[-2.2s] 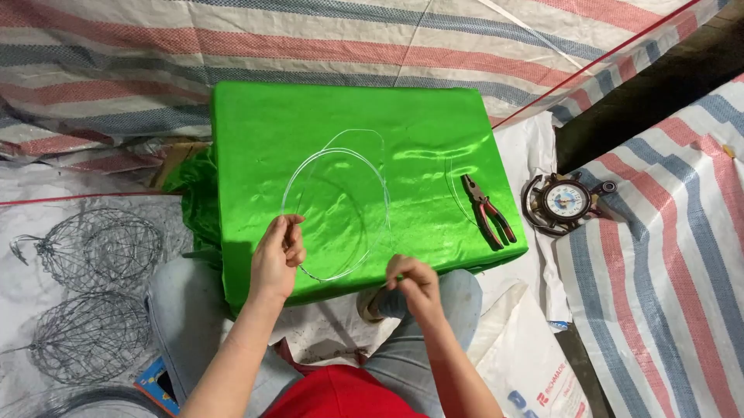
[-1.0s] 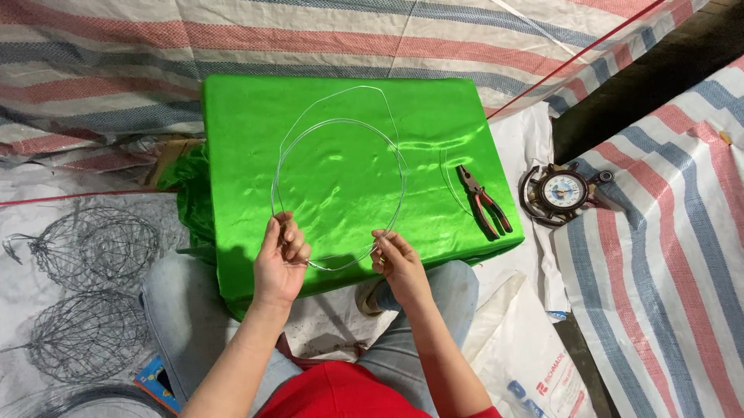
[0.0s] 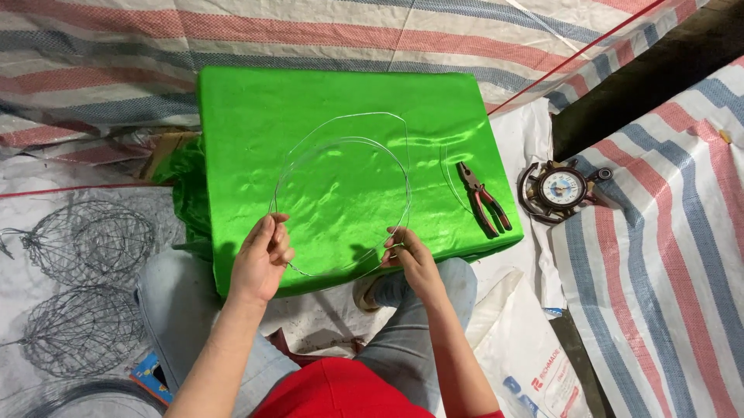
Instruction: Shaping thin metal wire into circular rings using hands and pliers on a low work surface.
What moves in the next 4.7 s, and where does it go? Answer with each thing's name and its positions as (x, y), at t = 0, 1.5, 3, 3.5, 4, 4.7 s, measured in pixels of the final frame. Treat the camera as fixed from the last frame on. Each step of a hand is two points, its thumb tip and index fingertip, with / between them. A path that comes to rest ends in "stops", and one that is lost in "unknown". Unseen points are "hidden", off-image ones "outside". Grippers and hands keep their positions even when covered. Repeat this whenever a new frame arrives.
thin silver wire ring: (342, 207) (373, 246) (364, 321) (351, 300) (355, 327) (348, 317)
left hand: (268, 220)/(284, 215) (310, 226)/(324, 225) (341, 282)/(351, 291) (326, 264)/(339, 269) (334, 290)/(349, 298) (311, 272)/(320, 282)
right hand: (398, 248)/(388, 228) (514, 153)/(502, 149) (543, 141)/(542, 134) (388, 244)/(381, 245) (389, 251)/(381, 253) (383, 278)/(372, 256)

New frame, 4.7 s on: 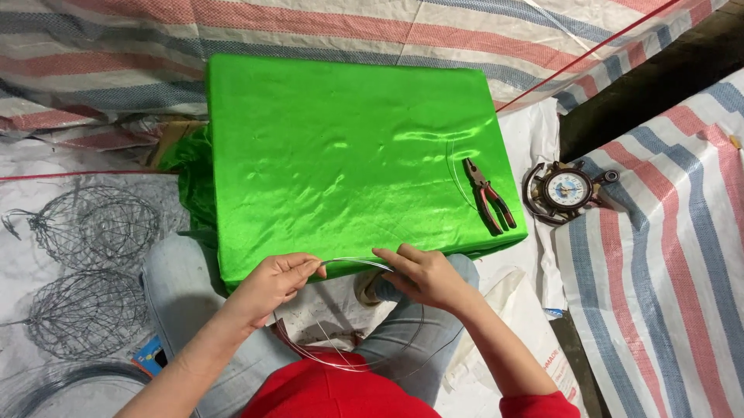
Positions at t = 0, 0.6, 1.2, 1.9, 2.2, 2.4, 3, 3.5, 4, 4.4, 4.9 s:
thin silver wire ring: (351, 312) (361, 307) (368, 262) (358, 256) (352, 254) (362, 256) (361, 253) (355, 238) (364, 221) (365, 217) (364, 209)
left hand: (315, 266)/(323, 276) (346, 280)/(360, 271) (327, 235)/(331, 223) (314, 225)/(326, 228) (303, 220)/(317, 224) (309, 221)/(325, 229) (301, 215)/(311, 224) (285, 204)/(296, 212) (293, 200)/(305, 211) (289, 196)/(303, 206) (289, 197)/(302, 205)
right hand: (387, 274)/(376, 252) (383, 269)/(376, 266) (368, 289)/(365, 255) (399, 237)/(381, 231) (422, 260)/(394, 247) (457, 268)/(423, 229) (474, 244)/(448, 226) (401, 290)/(389, 244) (428, 241)/(427, 211) (432, 243)/(429, 230) (437, 231)/(426, 225)

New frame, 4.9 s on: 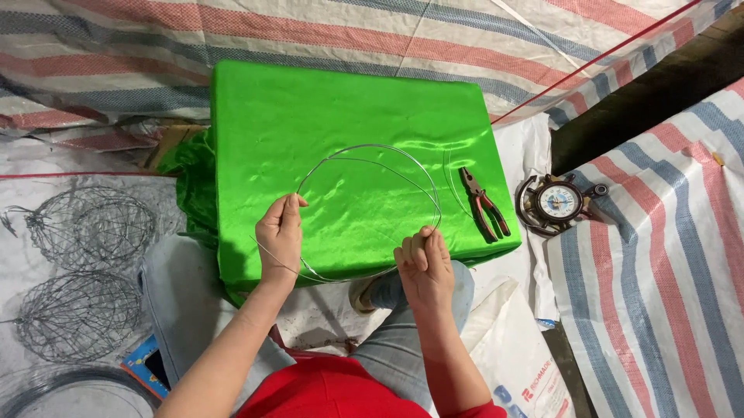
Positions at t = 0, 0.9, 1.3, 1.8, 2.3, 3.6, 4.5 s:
thin silver wire ring: (366, 212) (375, 220) (374, 222) (369, 225) (363, 220) (338, 239) (354, 305)
left hand: (292, 199)/(305, 207) (302, 205)/(316, 216) (300, 205)/(315, 214) (295, 205)/(304, 207) (295, 201)/(300, 199) (309, 213)/(314, 209) (346, 271)/(354, 277)
right hand: (436, 236)/(427, 229) (478, 199)/(475, 194) (499, 189)/(494, 182) (475, 193)/(463, 183) (482, 154)/(465, 146) (494, 209)/(487, 199) (391, 240)/(383, 240)

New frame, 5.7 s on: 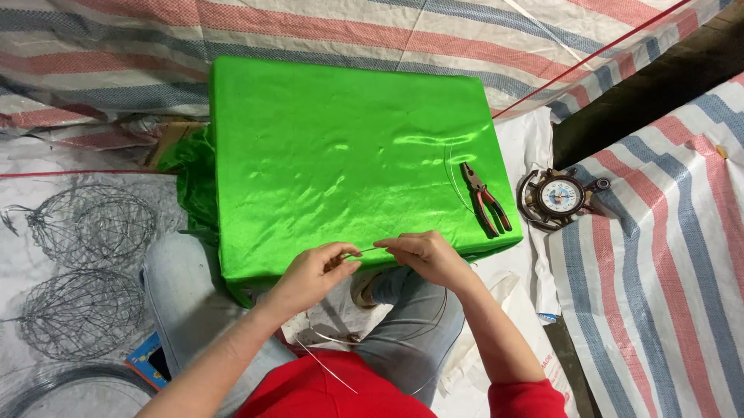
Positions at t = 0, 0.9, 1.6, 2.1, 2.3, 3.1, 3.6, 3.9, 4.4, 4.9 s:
thin silver wire ring: (372, 296) (323, 229) (355, 224) (341, 210) (335, 203) (293, 182) (332, 276) (331, 266) (348, 285) (355, 296)
left hand: (355, 268)/(360, 258) (288, 200)/(293, 201) (294, 202)/(307, 205) (273, 198)/(285, 198) (267, 196)/(279, 195) (232, 193)/(245, 189) (304, 239)/(307, 239) (300, 241)/(313, 246) (325, 259)/(333, 269) (318, 275)/(327, 287)
right hand: (392, 249)/(377, 242) (427, 257)/(419, 247) (428, 198)/(417, 191) (400, 212)/(386, 208) (403, 220)/(390, 203) (440, 245)/(430, 223) (566, 187)/(552, 161) (543, 202)/(514, 187) (367, 258)/(372, 233) (379, 255)/(374, 254)

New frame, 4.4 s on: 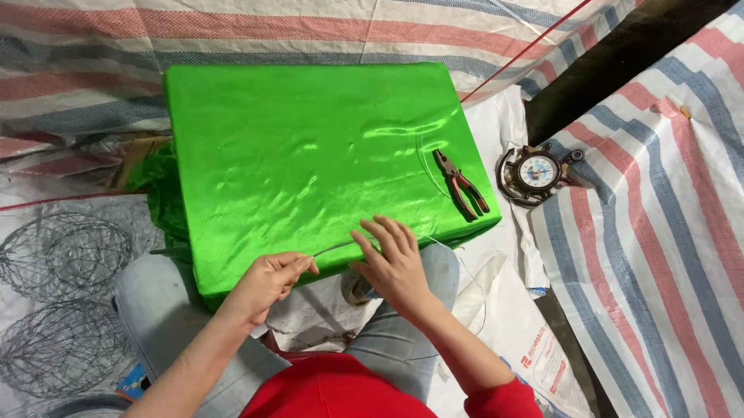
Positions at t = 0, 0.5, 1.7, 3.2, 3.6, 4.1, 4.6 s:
thin silver wire ring: (331, 284) (339, 295) (360, 288) (332, 267) (330, 255) (342, 246) (323, 254)
left hand: (307, 261)/(317, 270) (301, 277)/(311, 289) (337, 293)/(347, 285) (329, 250)/(328, 236) (300, 233)/(314, 240) (283, 221)/(299, 222) (291, 220)/(303, 220)
right hand: (348, 256)/(350, 230) (359, 251)/(354, 252) (363, 278)/(349, 271) (372, 230)/(354, 223) (351, 273)/(343, 258) (352, 220)/(379, 194) (344, 205)/(336, 184)

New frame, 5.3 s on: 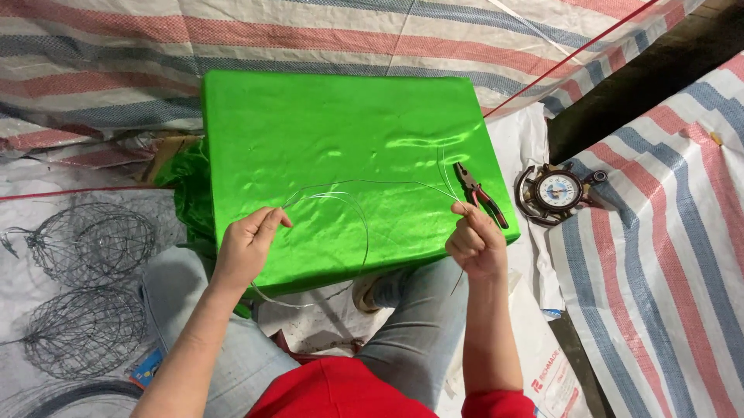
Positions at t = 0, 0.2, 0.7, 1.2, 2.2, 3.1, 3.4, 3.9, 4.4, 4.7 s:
thin silver wire ring: (308, 248) (321, 252) (358, 266) (351, 282) (363, 278) (374, 263) (377, 262) (347, 260) stops
left hand: (278, 212)/(289, 226) (278, 214)/(290, 233) (314, 232)/(326, 252) (304, 240)/(316, 259) (334, 241)/(347, 251) (328, 241)/(331, 265) (329, 242)/(335, 267) (308, 233)/(316, 254) (310, 236)/(318, 257) (318, 236)/(326, 257)
right hand: (474, 216)/(455, 204) (447, 192)/(449, 171) (376, 210)/(377, 188) (374, 220)/(366, 218) (375, 220)/(371, 220) (361, 234)/(355, 224) (344, 238)/(353, 219) (389, 234)/(383, 234) (381, 234)/(373, 229) (382, 228)/(372, 237)

